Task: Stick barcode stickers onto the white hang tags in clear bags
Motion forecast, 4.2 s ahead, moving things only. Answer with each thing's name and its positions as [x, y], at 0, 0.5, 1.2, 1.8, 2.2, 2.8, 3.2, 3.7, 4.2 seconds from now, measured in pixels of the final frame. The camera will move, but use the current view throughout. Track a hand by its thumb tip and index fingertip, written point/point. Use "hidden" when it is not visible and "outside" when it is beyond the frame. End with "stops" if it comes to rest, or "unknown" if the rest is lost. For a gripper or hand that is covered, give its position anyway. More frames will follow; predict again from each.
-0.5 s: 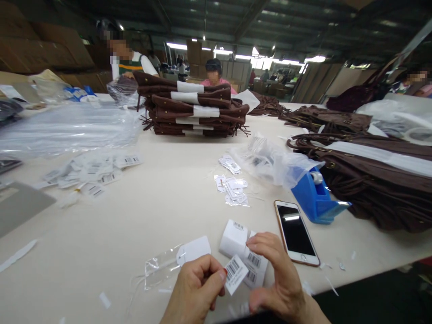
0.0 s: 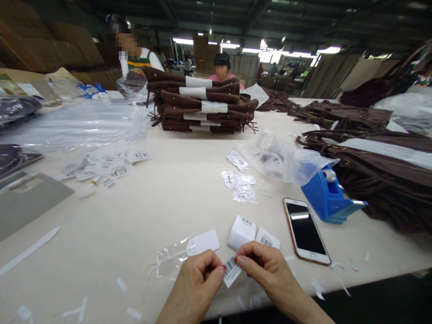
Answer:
single barcode sticker: [232, 270] [209, 229] [222, 238] [205, 244] stops
left hand: [224, 266]/[221, 281] [204, 253]/[211, 240] [210, 274]/[209, 250] [193, 258]/[199, 257] [192, 257]/[199, 255] [192, 258]/[199, 255] [192, 259]/[202, 250] [193, 260]/[202, 253] [188, 260]/[195, 248]
right hand: [238, 257]/[238, 266] [232, 247]/[228, 247] [227, 242]/[229, 251] [210, 239]/[212, 243] [210, 240]/[211, 244] [211, 241]/[211, 246] [213, 239]/[211, 244] [201, 263]/[199, 243] [206, 261]/[202, 241]

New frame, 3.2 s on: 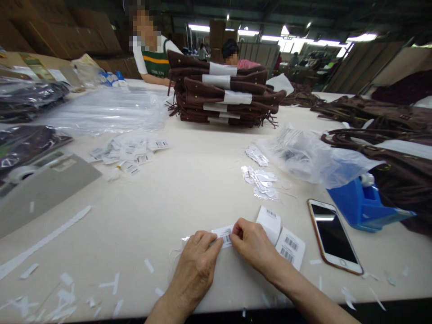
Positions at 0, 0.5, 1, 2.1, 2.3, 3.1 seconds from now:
single barcode sticker: [227, 238] [225, 238] [225, 238] [216, 241] [218, 240] [235, 248]
white hang tag in clear bag: [217, 237] [217, 237] [217, 237] [212, 242] [214, 242] [231, 249]
left hand: [216, 250]/[225, 242] [217, 251]/[225, 245] [212, 250]/[220, 240] [207, 250]/[205, 241] [211, 253]/[209, 244] [240, 264]/[231, 247]
right hand: [236, 233]/[234, 238] [226, 255]/[223, 235] [231, 254]/[226, 233] [239, 248]/[233, 230] [243, 245]/[235, 231] [246, 238]/[245, 244]

